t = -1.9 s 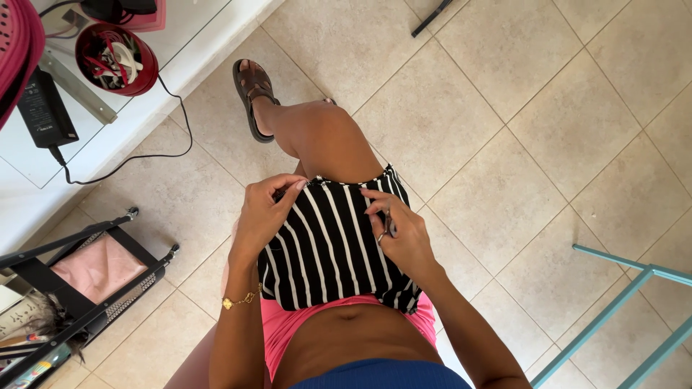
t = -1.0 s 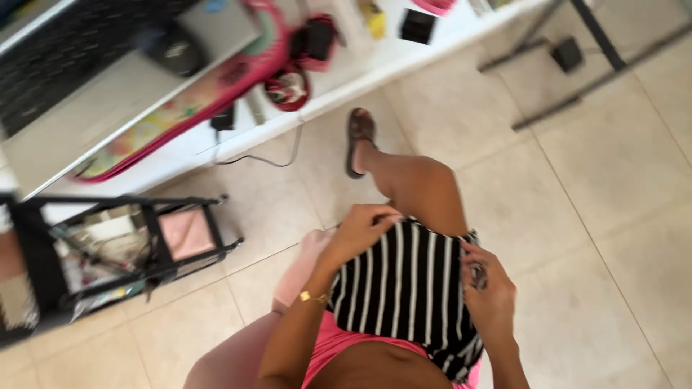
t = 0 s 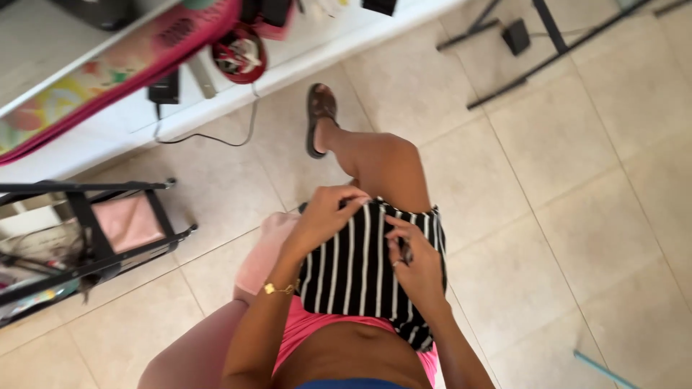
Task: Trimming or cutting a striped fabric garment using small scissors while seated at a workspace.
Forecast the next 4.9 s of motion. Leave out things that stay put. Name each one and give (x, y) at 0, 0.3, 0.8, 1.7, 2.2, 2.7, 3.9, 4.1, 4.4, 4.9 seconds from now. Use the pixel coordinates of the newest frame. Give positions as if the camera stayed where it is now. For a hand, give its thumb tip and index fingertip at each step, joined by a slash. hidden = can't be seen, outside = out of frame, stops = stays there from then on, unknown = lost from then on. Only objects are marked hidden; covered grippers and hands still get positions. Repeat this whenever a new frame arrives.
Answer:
black and white striped garment: (365, 265) (369, 264) (369, 263) (377, 259) (379, 258) (378, 260) (398, 261) (416, 254) (382, 236) (382, 286)
small metal scissors: (404, 251) (399, 249) (387, 250) (396, 252) (417, 248) (416, 220) (506, 286) (510, 303) (452, 280) (492, 342)
left hand: (366, 198)/(373, 199) (367, 196)/(376, 199) (368, 198)/(376, 199) (368, 195)/(377, 200) (368, 195)/(377, 199) (374, 201)/(383, 205) (376, 219)/(381, 211) (398, 202)/(390, 182) (430, 272)/(431, 253) (431, 331)/(435, 329)
right hand: (395, 240)/(390, 241) (387, 240)/(382, 240) (374, 242)/(368, 240) (381, 243)/(377, 239) (403, 238)/(401, 236) (389, 212)/(398, 207) (474, 262)/(485, 264) (479, 274)/(488, 282) (429, 268)/(440, 253) (443, 326)/(462, 304)

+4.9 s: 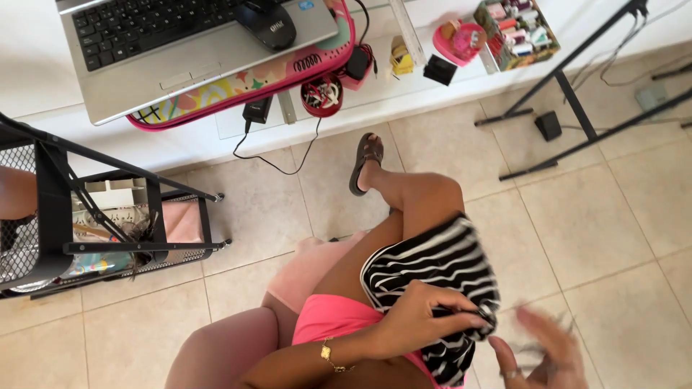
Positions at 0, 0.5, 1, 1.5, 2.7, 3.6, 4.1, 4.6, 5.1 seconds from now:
black and white striped garment: (438, 276) (411, 324) (413, 347) (427, 361) (403, 373) (391, 336) (399, 338) (405, 340) (406, 342)
small metal scissors: (535, 351) outside outside outside outside (435, 380) (437, 383) outside outside
left hand: (482, 318)/(484, 320) (449, 347)/(439, 356) (443, 375)/(454, 376) (437, 388)/outside (441, 383)/(450, 381) (401, 355)/(404, 360) (405, 361)/(410, 364) (409, 366)/(413, 369) (411, 369)/(414, 375)
right hand: (485, 334)/(507, 311) (466, 354)/(473, 344) (453, 383)/(471, 387) outside outside/(460, 369) outside outside/(435, 379) outside outside

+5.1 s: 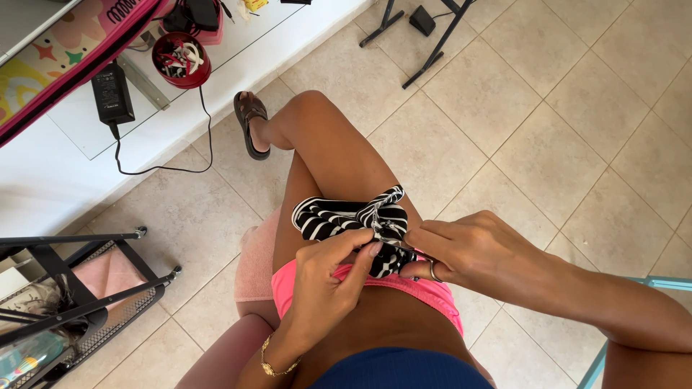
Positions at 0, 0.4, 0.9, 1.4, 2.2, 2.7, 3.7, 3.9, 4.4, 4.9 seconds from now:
black and white striped garment: (359, 225) (358, 225) (358, 224) (357, 221) (358, 224) (358, 221) (375, 179) (374, 183) (368, 167) (358, 165)
small metal scissors: (411, 251) (411, 250) (413, 255) (416, 257) (456, 242) (428, 198) (404, 144) (409, 143) (404, 113) (404, 138)
left hand: (374, 244)/(379, 248) (378, 245)/(382, 247) (375, 245)/(382, 244) (373, 244)/(383, 243) (374, 243)/(385, 236) (376, 213)/(386, 213) (381, 123)/(392, 134) (385, 128)/(394, 136) (380, 121)/(387, 134) (362, 118)/(369, 130)
right hand: (401, 270)/(410, 249) (402, 266)/(407, 241) (400, 280)/(420, 253) (399, 286)/(420, 255) (409, 266)/(416, 243) (400, 209)/(414, 205) (389, 157)/(390, 149) (392, 158)/(386, 142) (392, 131)/(366, 107) (402, 159)/(380, 110)

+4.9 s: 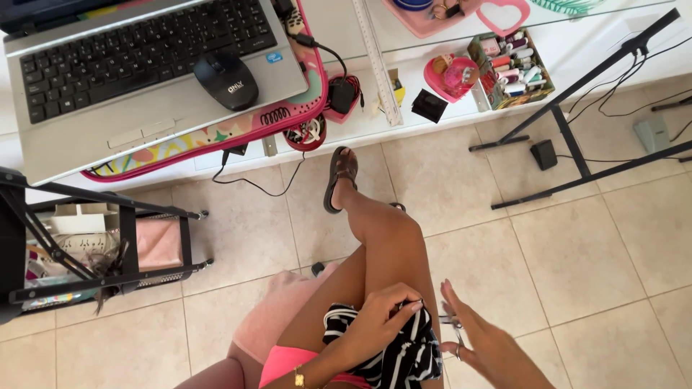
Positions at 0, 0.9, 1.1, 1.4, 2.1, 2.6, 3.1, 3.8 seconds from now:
black and white striped garment: (391, 344) (395, 335) (398, 331) (402, 331) (413, 340) (416, 341) stops
small metal scissors: (453, 328) (426, 369) (423, 374) (426, 381) outside outside stops
left hand: (419, 300)/(421, 312) (401, 327)/(410, 338) (400, 329)/(407, 342) (403, 334)/(411, 343) (416, 346)/(423, 355) (422, 352)/(428, 362) (424, 354)/(431, 362) (427, 357)/(434, 366)
right hand: (440, 347)/(444, 284) (413, 388)/(420, 362) outside/(419, 365) outside/(423, 373) outside/(431, 382) outside/(432, 384) outside/(434, 385) outside/(433, 388)

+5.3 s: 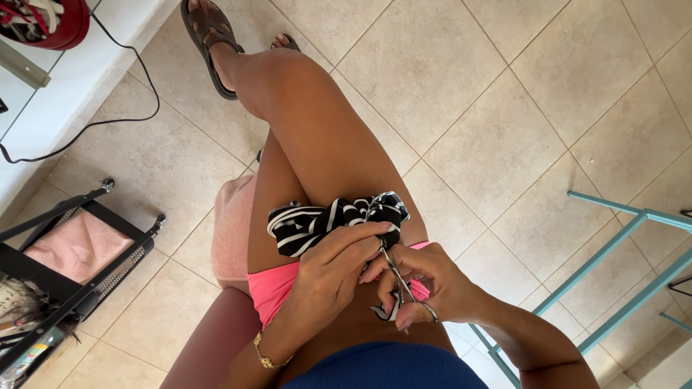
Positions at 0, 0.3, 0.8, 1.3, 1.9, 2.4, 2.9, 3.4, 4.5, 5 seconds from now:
black and white striped garment: (344, 224) (345, 224) (348, 233) (340, 270) (335, 244) (333, 258) (315, 275) (323, 239) (335, 229) (335, 229)
small metal scissors: (400, 276) (403, 274) (458, 244) (403, 239) (417, 190) (418, 188) (399, 188) (381, 262) (389, 263) (387, 263)
left hand: (360, 248)/(377, 250) (367, 245)/(380, 245) (359, 241)/(370, 242) (350, 253)/(355, 250) (337, 243)/(344, 241) (336, 255)/(349, 245) (314, 244)/(338, 238) (322, 244)/(344, 247) (336, 244)/(354, 251) (339, 246)/(358, 250)
right hand: (396, 328)/(366, 281) (398, 317)/(374, 280) (404, 260)/(409, 245) (371, 235)/(380, 227) (386, 201)/(390, 196) (385, 201)/(387, 192) (382, 215)/(374, 168) (364, 298)/(371, 271) (390, 279)/(375, 281) (373, 295)/(375, 281)

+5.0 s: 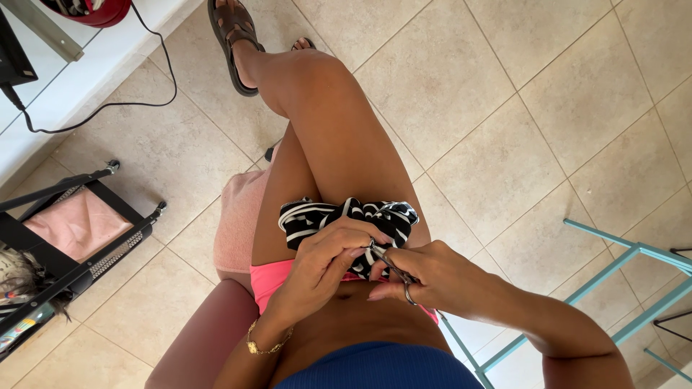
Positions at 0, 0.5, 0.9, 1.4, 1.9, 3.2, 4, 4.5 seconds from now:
small metal scissors: (395, 267) (403, 280) (397, 273) (395, 267) (398, 276) (431, 235) (437, 245) (398, 261)
left hand: (355, 243)/(372, 249) (356, 241)/(371, 247) (358, 243)/(375, 246) (359, 244)/(376, 247) (360, 245)/(379, 246) (357, 243)/(362, 243) (361, 236)/(368, 240) (357, 236)/(368, 234)
right hand: (378, 297)/(381, 284) (375, 312)/(384, 297) (375, 312)/(384, 295) (381, 290)/(383, 289) (374, 314)/(386, 302) (391, 234)/(399, 234) (400, 269)/(409, 234) (385, 291)/(404, 264)

